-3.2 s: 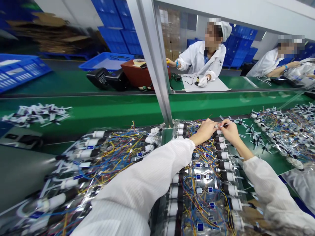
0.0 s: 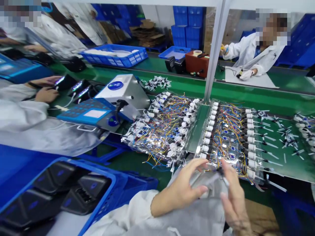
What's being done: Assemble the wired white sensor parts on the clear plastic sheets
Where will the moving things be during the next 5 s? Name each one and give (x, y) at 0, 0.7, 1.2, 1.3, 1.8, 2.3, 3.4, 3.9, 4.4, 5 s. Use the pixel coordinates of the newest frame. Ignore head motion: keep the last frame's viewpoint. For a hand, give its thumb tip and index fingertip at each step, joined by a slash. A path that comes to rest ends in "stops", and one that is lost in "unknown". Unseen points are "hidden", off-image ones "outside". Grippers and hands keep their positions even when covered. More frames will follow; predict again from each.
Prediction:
white cylindrical wired sensor: hidden (204, 155) (209, 155) (207, 156) (206, 158) (207, 158) (207, 159) (206, 160) (207, 164) (206, 164)
black connector with white tubes: (220, 172) (195, 152) (195, 151) (194, 152) (194, 151) (195, 150) (195, 152) (194, 155) (194, 158) (193, 159)
left hand: (208, 189)/(209, 162) (192, 154)/(197, 151) (202, 154)/(203, 154) (202, 154)/(203, 155) (204, 155)/(204, 154) (204, 155)/(199, 154) (206, 155)/(203, 155) (204, 157)/(203, 157) (204, 160)/(206, 159) (202, 161)/(204, 160)
right hand: (221, 195)/(226, 169) (205, 159)/(202, 160) (208, 159)/(208, 152) (207, 159)/(206, 152) (206, 160)/(204, 152) (206, 160)/(205, 153) (207, 160)/(205, 152) (205, 162)/(203, 152) (206, 166)/(204, 156) (204, 166)/(203, 157)

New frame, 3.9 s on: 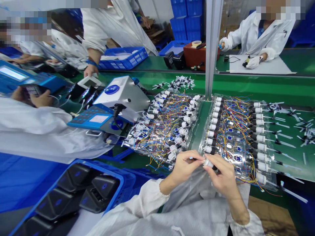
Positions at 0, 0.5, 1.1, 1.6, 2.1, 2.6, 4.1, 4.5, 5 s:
black connector with white tubes: hidden hidden hidden hidden hidden (307, 145) (199, 145) (197, 144) (195, 146)
left hand: (204, 161)/(204, 161) (204, 165)/(206, 163) (202, 166)/(204, 165) (203, 167)/(204, 167) (202, 161)/(203, 161) (198, 164)/(202, 155) (203, 147)/(207, 146) (203, 147)/(206, 145) (204, 148)/(205, 149)
right hand: (206, 166)/(203, 156) (207, 171)/(204, 160) (205, 171)/(203, 161) (205, 173)/(203, 162) (257, 169)/(259, 157) (301, 147)/(306, 150) (209, 151)/(204, 150) (210, 152)/(209, 145) (208, 153)/(206, 148)

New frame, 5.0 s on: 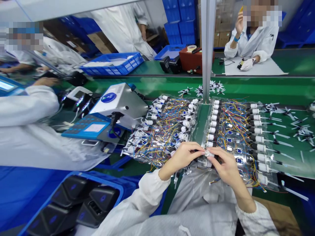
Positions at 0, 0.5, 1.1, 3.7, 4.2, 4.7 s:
bunch of black and white tube connectors: hidden hidden hidden (233, 77) (259, 92) (309, 119)
right hand: (209, 158)/(207, 152) (209, 158)/(205, 152) (209, 159)/(207, 154) (236, 80)/(239, 80) unknown

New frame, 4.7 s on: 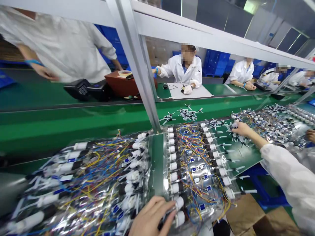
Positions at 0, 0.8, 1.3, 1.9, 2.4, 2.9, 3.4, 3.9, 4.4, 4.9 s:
bunch of black and white tube connectors: (235, 130) (232, 139) stops
white cylindrical wired sensor: (175, 188) (175, 188) (175, 188) (175, 188) (175, 188) (175, 188) (176, 186) (177, 183) (179, 182) (178, 187)
black connector with white tubes: hidden hidden hidden hidden hidden (246, 146) (216, 182) (158, 177) (150, 186) (150, 201)
right hand: (232, 130)/(233, 127) (215, 126)/(210, 122) (248, 129)/(242, 126) (258, 166)/(256, 158) (244, 155)/(244, 155) (243, 146)/(243, 147) (222, 184)/(224, 187) (179, 188)/(175, 192) (179, 190)/(176, 182) (178, 196)/(175, 187)

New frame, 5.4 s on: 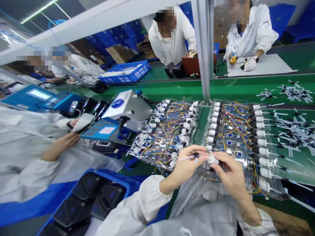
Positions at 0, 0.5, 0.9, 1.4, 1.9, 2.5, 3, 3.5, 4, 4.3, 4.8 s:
white cylindrical wired sensor: (213, 159) (214, 163) (213, 164) (212, 166) (212, 170) (212, 170) (211, 148) stops
black connector with white tubes: (193, 156) (194, 161) (195, 163) (195, 167) (195, 170) (196, 169) (198, 144) (198, 144) (198, 144) (198, 144) hidden
black connector with white tubes: hidden hidden hidden hidden hidden hidden hidden hidden (291, 156) outside (205, 134)
left hand: (209, 157)/(206, 151) (209, 161)/(205, 155) (208, 161)/(205, 157) (207, 167)/(208, 166) (207, 171)/(207, 169) (205, 169)/(208, 166) (188, 151)/(191, 159) (175, 151)/(173, 162) (184, 158)/(183, 167) (180, 149)/(185, 151) (211, 122)/(212, 127)
right hand: (213, 163)/(211, 157) (213, 166)/(212, 161) (212, 167)/(211, 162) (211, 170)/(208, 163) (212, 174)/(208, 167) (211, 172)/(208, 163) (211, 149)/(208, 145) (220, 160)/(220, 149) (288, 154)/(296, 162) outside (207, 142)/(209, 146)

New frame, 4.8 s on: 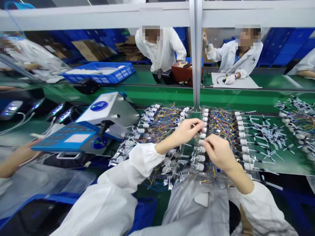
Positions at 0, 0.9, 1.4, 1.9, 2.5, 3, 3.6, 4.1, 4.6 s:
white cylindrical wired sensor: (202, 142) (206, 136) (205, 138) (205, 140) (206, 139) (206, 140) (206, 140) (204, 142) (204, 142)
left hand: (206, 125)/(205, 129) (202, 134)/(203, 133) (203, 135)/(203, 136) (203, 137)/(203, 138) (203, 136)/(205, 135) (203, 138)/(204, 139) (203, 137)/(203, 137) (202, 140)/(203, 141) (201, 136)/(202, 132)
right hand: (202, 142)/(203, 146) (206, 137)/(205, 132) (204, 139)/(203, 134) (204, 140)/(202, 135) (205, 139)/(203, 134) (204, 141)/(202, 136) (204, 141)/(202, 135) (221, 139)/(221, 133) (270, 152)/(278, 162)

